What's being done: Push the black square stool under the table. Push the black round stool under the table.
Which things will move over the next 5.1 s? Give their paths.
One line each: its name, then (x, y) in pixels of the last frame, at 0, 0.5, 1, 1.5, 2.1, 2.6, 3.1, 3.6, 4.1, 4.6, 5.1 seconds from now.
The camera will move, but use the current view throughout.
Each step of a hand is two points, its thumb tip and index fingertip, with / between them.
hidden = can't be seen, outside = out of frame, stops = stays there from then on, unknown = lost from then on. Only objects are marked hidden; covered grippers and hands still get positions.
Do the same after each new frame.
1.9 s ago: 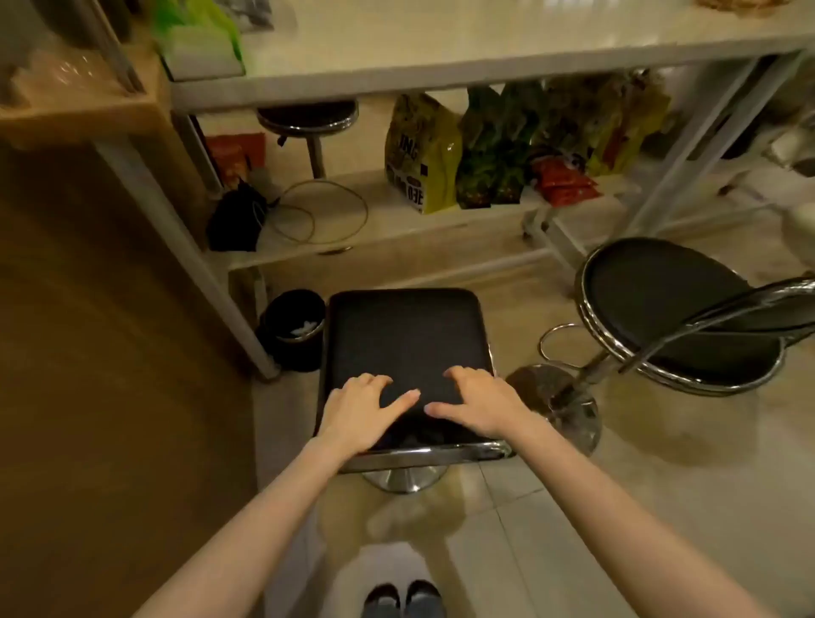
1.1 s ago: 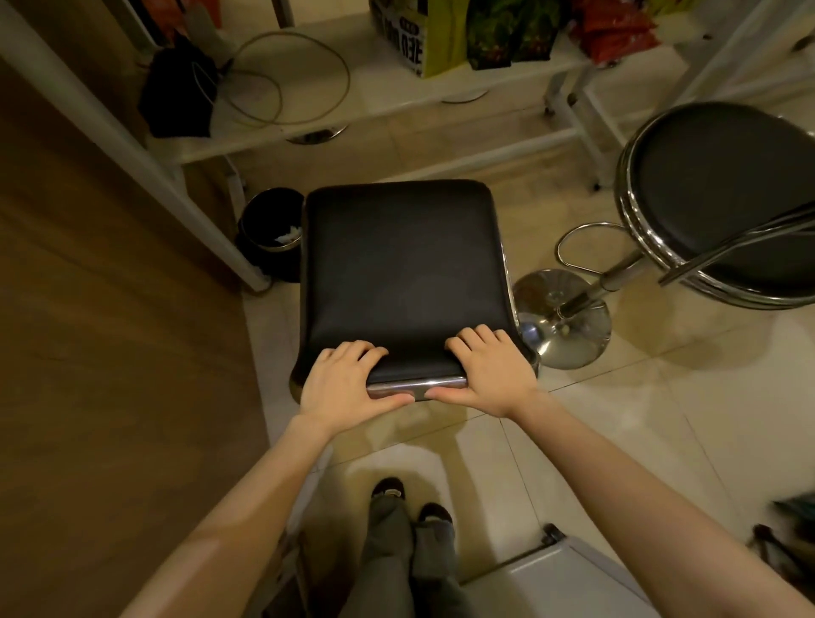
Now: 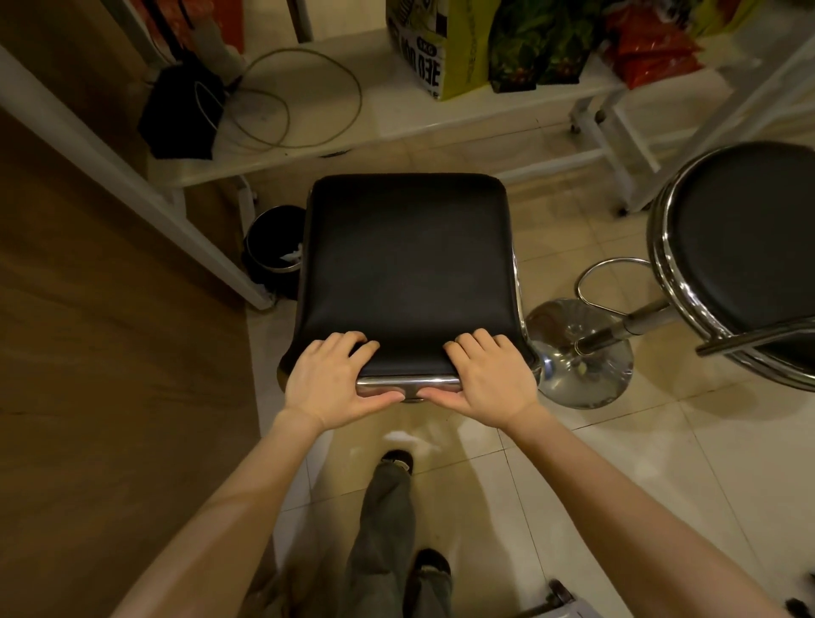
black square stool: (407, 283) (409, 239) (411, 216) (417, 209) (421, 208) (444, 218) stops
black round stool with chrome backrest: (749, 265) (749, 265) (749, 265) (749, 265) (749, 265) (749, 265) (749, 265) (752, 274) (767, 275) (759, 283) (754, 283)
left hand: (404, 383)/(371, 350) (409, 321)/(375, 301) (420, 295)/(385, 278) (462, 280)/(419, 278) (462, 285)/(419, 266) (673, 222)/(642, 187) outside outside outside outside outside
right hand: (420, 377)/(453, 353) (424, 317)/(455, 303) (433, 290)/(465, 275) (475, 266)/(501, 252) (475, 272)/(498, 233) (738, 193)/(776, 121) outside outside outside outside outside

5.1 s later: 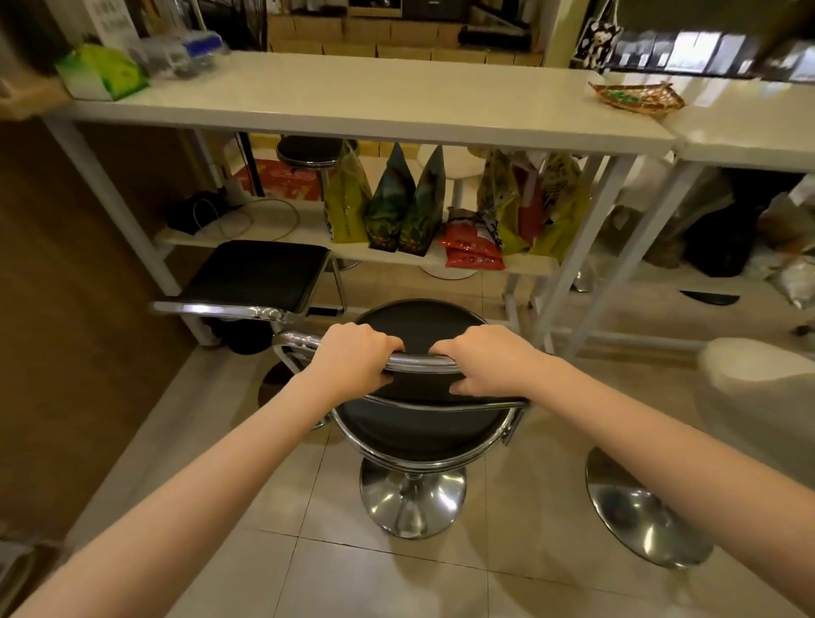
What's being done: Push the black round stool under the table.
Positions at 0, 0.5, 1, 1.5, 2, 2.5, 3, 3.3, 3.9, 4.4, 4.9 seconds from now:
black round stool with chrome backrest: (418, 392) (419, 393) (413, 397) (416, 396) (415, 383) (421, 346) (400, 293) (396, 275) (386, 265) (370, 248) (363, 249)
left hand: (402, 360)/(406, 339) (396, 360)/(395, 340) (383, 378)/(389, 341) (363, 381)/(383, 330) (369, 360)/(377, 324) (385, 319)/(392, 283) (362, 274)/(367, 234) (362, 253)/(366, 216) (347, 247)/(349, 213) (352, 220)/(350, 208) (308, 194)/(318, 203)
right hand: (442, 381)/(422, 346) (458, 366)/(440, 343) (454, 370)/(430, 323) (479, 382)/(450, 336) (476, 366)/(456, 329) (478, 323)/(463, 286) (445, 265)/(428, 232) (442, 247)/(423, 216) (423, 234)/(402, 213) (384, 206)/(403, 220) (436, 203)/(442, 226)

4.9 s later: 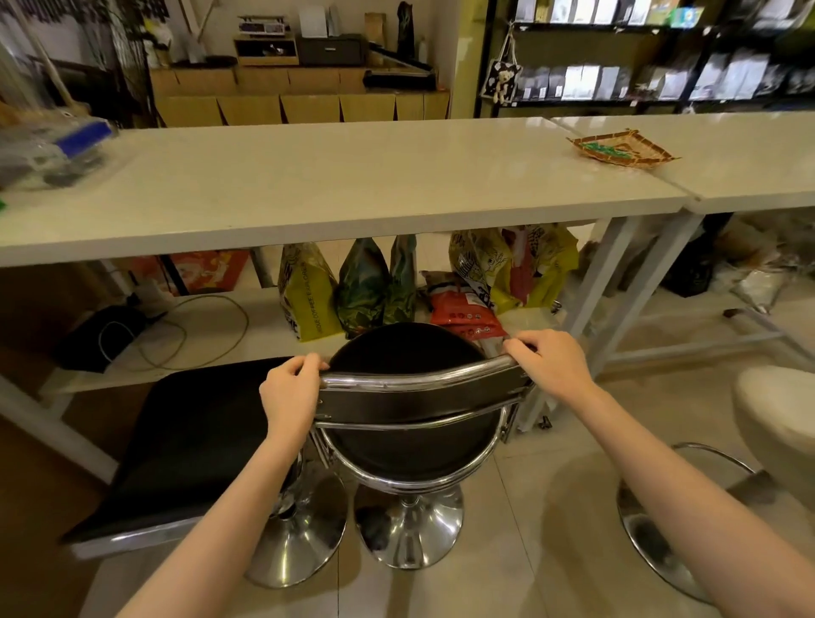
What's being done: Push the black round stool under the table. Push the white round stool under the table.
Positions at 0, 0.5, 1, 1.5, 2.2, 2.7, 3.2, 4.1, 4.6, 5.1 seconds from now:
black round stool with chrome backrest: (411, 414) (406, 410) (399, 407) (402, 415) (413, 497) stops
white round stool: (779, 427) (779, 427) (779, 427) (779, 427) (779, 427) (779, 427) (774, 455) (730, 453) (730, 457) (706, 423)
left hand: (315, 355)/(332, 364) (290, 353)/(316, 359) (293, 353)/(318, 362) (298, 353)/(321, 363) (743, 360)/(716, 320) outside outside outside outside outside
right hand: (504, 338)/(520, 369) (498, 352)/(518, 384) (503, 348)/(518, 374) (501, 344)/(512, 372) outside outside outside outside outside outside

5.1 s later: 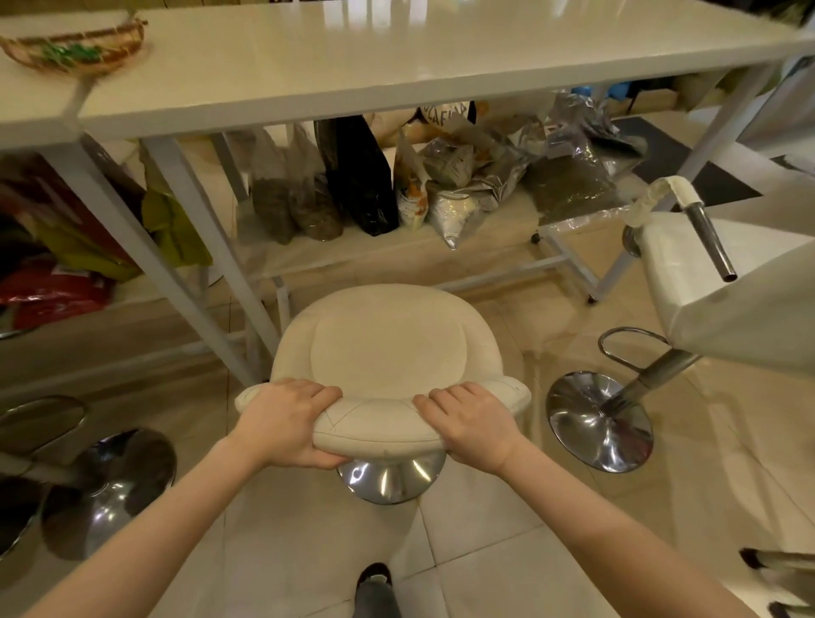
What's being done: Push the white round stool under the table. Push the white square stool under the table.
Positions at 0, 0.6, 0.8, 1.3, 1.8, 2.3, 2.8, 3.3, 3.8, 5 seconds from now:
white round stool: (385, 372) (370, 302) (365, 287) (370, 280) (381, 279) (380, 280) (434, 285) stops
white square stool with armrests: (736, 291) (736, 291) (736, 291) (736, 291) (736, 291) (736, 291) (736, 291) (736, 291) outside outside
left hand: (353, 454)/(336, 405) (340, 352)/(325, 319) (335, 327)/(319, 299) (353, 313)/(333, 292) (393, 311)/(364, 295) (389, 314)/(360, 297) (480, 244)/(447, 219) outside/(810, 183) outside outside
right hand: (445, 415)/(424, 400) (418, 323)/(401, 309) (411, 304)/(394, 291) (423, 300)/(403, 277) (452, 300)/(427, 271) (449, 315)/(424, 277) (507, 299)/(499, 232) (804, 252)/outside outside outside

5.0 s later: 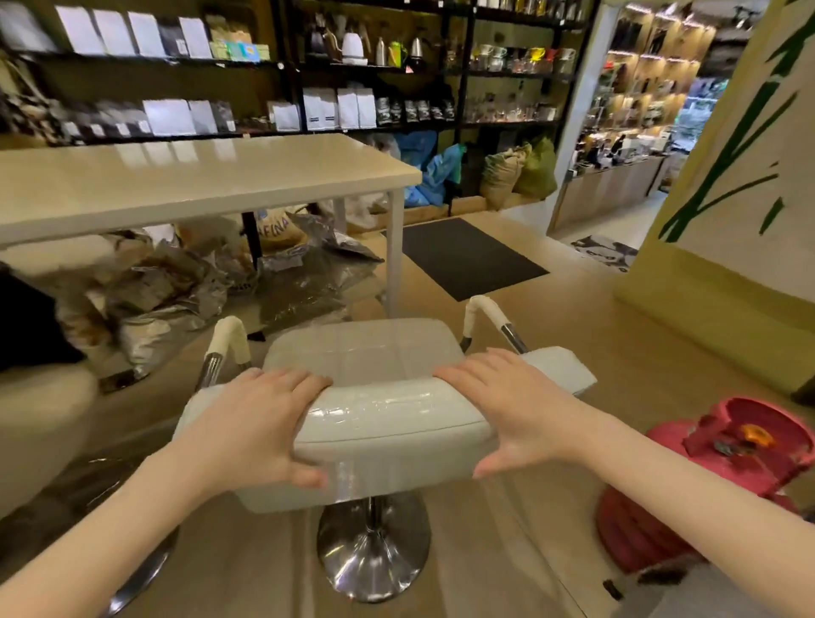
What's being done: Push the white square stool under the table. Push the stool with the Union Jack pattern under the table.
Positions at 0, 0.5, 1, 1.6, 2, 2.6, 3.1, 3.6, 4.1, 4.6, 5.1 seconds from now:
white square stool with armrests: (376, 410) (378, 408) (352, 387) (306, 355) (292, 335) (296, 332) (305, 328) (297, 330) (268, 99) stops
left hand: (330, 496)/(327, 397) (338, 474)/(339, 383) (307, 433)/(310, 355) (250, 372)/(249, 309) (229, 345)/(229, 288) (241, 334)/(238, 281) (275, 320)/(265, 270) (263, 329)/(257, 276) (343, 198)/(321, 176) (492, 133)/(468, 115) (503, 114)/(485, 102)
right hand: (467, 471)/(434, 370) (496, 434)/(456, 355) (450, 392)/(419, 325) (382, 342)/(350, 285) (358, 319)/(324, 269) (361, 310)/(328, 258) (376, 297)/(344, 250) (370, 301)/(334, 256) (374, 215)/(371, 186) (502, 155)/(516, 126) (514, 132)/(526, 113)

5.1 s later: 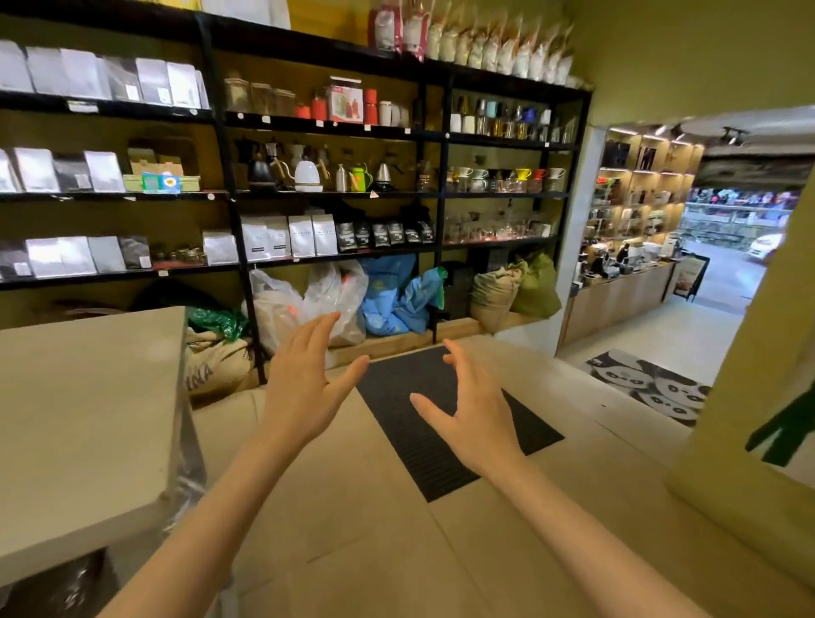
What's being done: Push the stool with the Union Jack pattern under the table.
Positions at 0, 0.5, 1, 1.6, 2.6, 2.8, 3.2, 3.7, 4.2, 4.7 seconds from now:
Union Jack stool: hidden (122, 324) (122, 324) (122, 324) (98, 325) (89, 335) (81, 342) (67, 351) (40, 378) outside
left hand: (369, 355)/(338, 313) (345, 276)/(320, 255) (285, 265)/(262, 255) (197, 272)/(171, 269) (128, 313)/(99, 323) (122, 312)/(109, 326) (116, 318)/(113, 327) (103, 322)/(105, 324) (79, 337)/(82, 346) (45, 360)/(46, 371)
right hand: (410, 389)/(445, 332) (376, 289)/(385, 265) (314, 264)/(311, 248) (225, 270)/(215, 255) (126, 314)/(95, 312) (120, 324)/(97, 329) (114, 323)/(96, 326) (99, 324)/(81, 327) (77, 341)/(55, 346) (44, 368)/(17, 375)

